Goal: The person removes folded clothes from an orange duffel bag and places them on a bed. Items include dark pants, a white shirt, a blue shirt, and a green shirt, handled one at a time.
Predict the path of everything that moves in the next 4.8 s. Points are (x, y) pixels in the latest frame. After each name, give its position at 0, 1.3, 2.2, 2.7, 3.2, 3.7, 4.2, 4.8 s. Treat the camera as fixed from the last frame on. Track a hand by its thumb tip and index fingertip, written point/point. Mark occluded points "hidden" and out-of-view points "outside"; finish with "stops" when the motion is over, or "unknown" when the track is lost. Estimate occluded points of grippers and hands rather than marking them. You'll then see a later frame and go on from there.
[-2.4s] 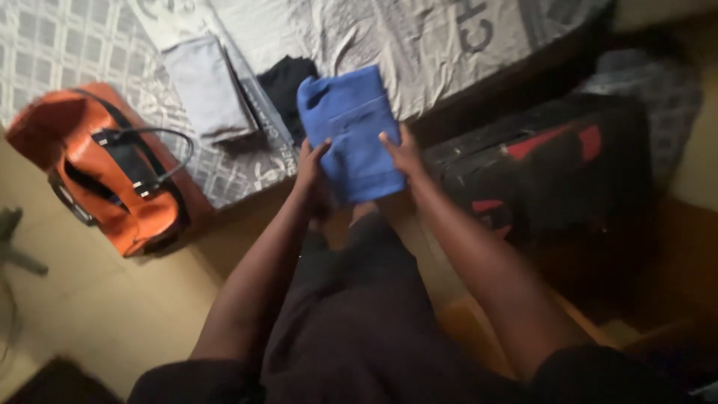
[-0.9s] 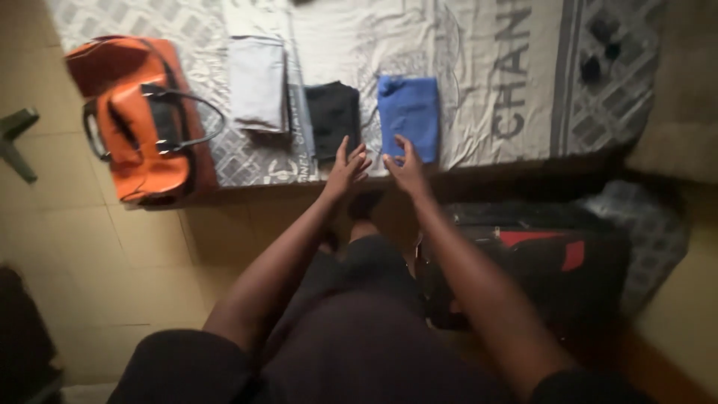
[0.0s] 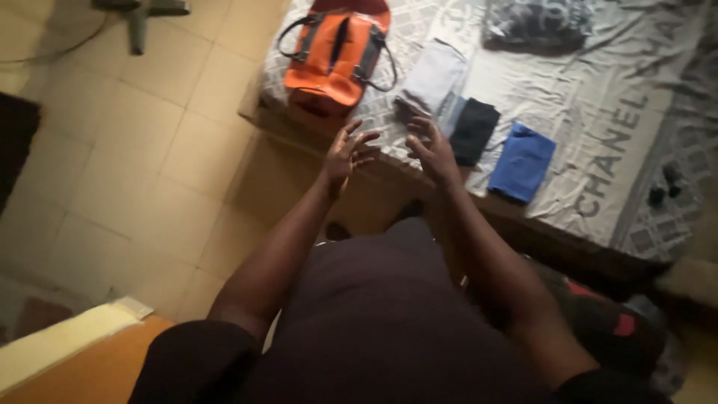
folded green garment: hidden hidden hidden hidden hidden hidden (324, 40) (328, 19)
orange duffel bag: (337, 54) (337, 54) outside outside stops
left hand: (357, 136)/(360, 122) (276, 34)/(285, 30) outside (330, 1)/outside (327, 43)/(324, 42) (304, 20)/(305, 23) (296, 33)/(300, 34) (298, 10)/(307, 13)
right hand: (408, 137)/(412, 120) (302, 38)/(308, 26) (350, 14)/(369, 10) (350, 48)/(348, 58) (351, 51)/(356, 54) (339, 53)/(345, 62) (339, 12)/(339, 26) (337, 9)/(346, 27)

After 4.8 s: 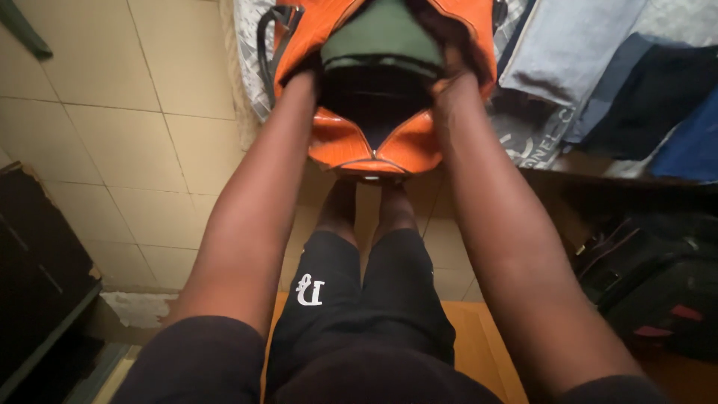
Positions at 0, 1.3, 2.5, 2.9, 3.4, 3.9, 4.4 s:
folded green garment: (381, 40) (382, 107) (482, 242) (470, 246) (550, 281) (591, 243) (613, 175)
left hand: (317, 43)/(332, 35) (292, 119)/(335, 99) outside (532, 398)/(550, 351) outside/(607, 378) (675, 358)/(662, 314) (668, 219)/(655, 184)
right hand: (405, 32)/(416, 37) (424, 191)/(420, 144) (553, 382)/(590, 326) (530, 349)/(533, 301) (622, 394)/(602, 353) (682, 326)/(659, 290) (708, 245)/(703, 220)

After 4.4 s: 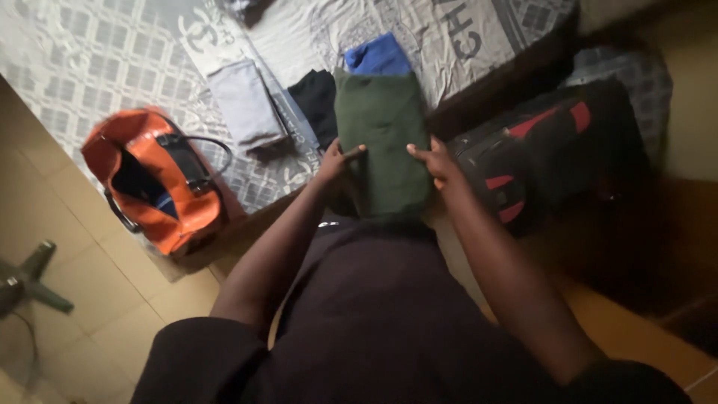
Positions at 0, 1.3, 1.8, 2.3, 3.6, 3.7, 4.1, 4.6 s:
folded green garment: (383, 144) (413, 77) (404, 52) stops
left hand: (363, 146)/(358, 134) (414, 90)/(396, 83) (416, 84)/(405, 73) (346, 175)/(338, 159) (170, 262)/(164, 249) (164, 244)/(159, 230) (143, 183)/(145, 169) (118, 148)/(122, 136)
right hand: (407, 146)/(408, 135) (433, 90)/(436, 58) (432, 79)/(426, 58) (362, 152)/(347, 134) (186, 227)/(171, 219) (182, 209)/(166, 199) (177, 152)/(166, 137) (126, 139)/(120, 124)

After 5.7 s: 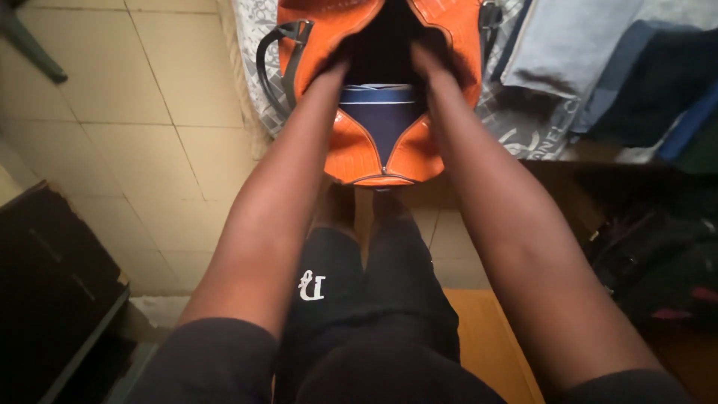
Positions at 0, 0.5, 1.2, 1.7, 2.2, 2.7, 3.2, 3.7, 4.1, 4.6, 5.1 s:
navy garment with blue and white trim: (381, 117) (381, 117) (381, 117) (381, 117) (364, 141) (356, 150) (367, 156) (397, 308) outside outside outside
orange duffel bag: (381, 81) (369, 96) stops
right hand: (417, 41)/(417, 39) (413, 65)/(417, 62) (392, 76)/(405, 65) (381, 90)/(399, 80) (363, 122)/(388, 97) (365, 120)/(379, 121) (377, 156)/(407, 106) (422, 299)/(449, 253) outside/(473, 396) outside outside

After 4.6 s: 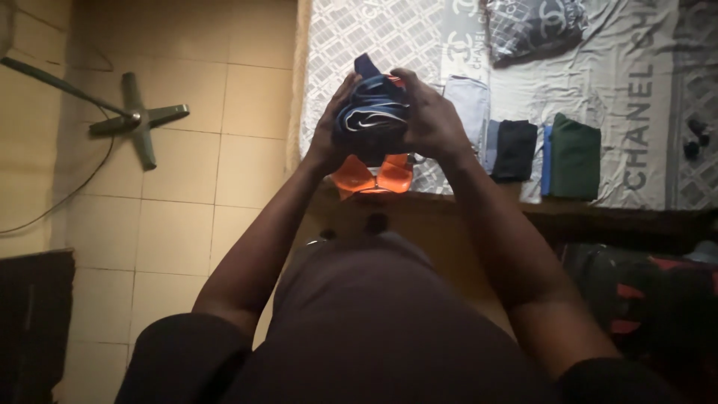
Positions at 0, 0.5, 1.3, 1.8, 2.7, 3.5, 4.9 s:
navy garment with blue and white trim: (372, 117) (350, 141) (347, 205) (464, 229) (493, 214) (448, 157) (438, 157)
left hand: (373, 135)/(358, 85) (372, 145)/(363, 109) (318, 212)/(327, 190) (387, 224)/(401, 207) (446, 190)/(434, 186) (417, 147)/(404, 137) (405, 151)/(396, 138)
right hand: (377, 139)/(393, 77) (362, 148)/(365, 98) (354, 215)/(361, 177) (538, 227)/(547, 194) (541, 205)/(551, 205) (479, 158)/(494, 144) (425, 146)/(422, 141)

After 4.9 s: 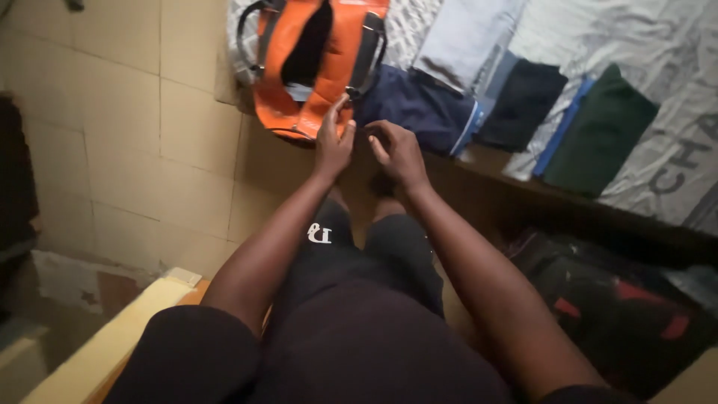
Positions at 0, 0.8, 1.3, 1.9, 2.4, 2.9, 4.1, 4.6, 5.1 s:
black garment with white band: (297, 92) (324, 112) (330, 118) (324, 111) (333, 75) (400, 96) (465, 130) (470, 122) (472, 151)
left hand: (351, 120)/(342, 94) (286, 77)/(286, 81) (312, 85)/(311, 72) (296, 89)/(294, 64) (277, 64)/(255, 15) (351, 127)/(358, 78) (435, 210)/(454, 161) (442, 177)/(446, 120) (379, 134)/(393, 108)
right hand: (371, 136)/(369, 125) (315, 96)/(316, 81) (322, 105)/(326, 92) (302, 101)/(308, 80) (306, 78)/(315, 36) (413, 180)/(415, 102) (480, 188)/(462, 158) (464, 218)/(470, 184) (482, 265)/(485, 216)

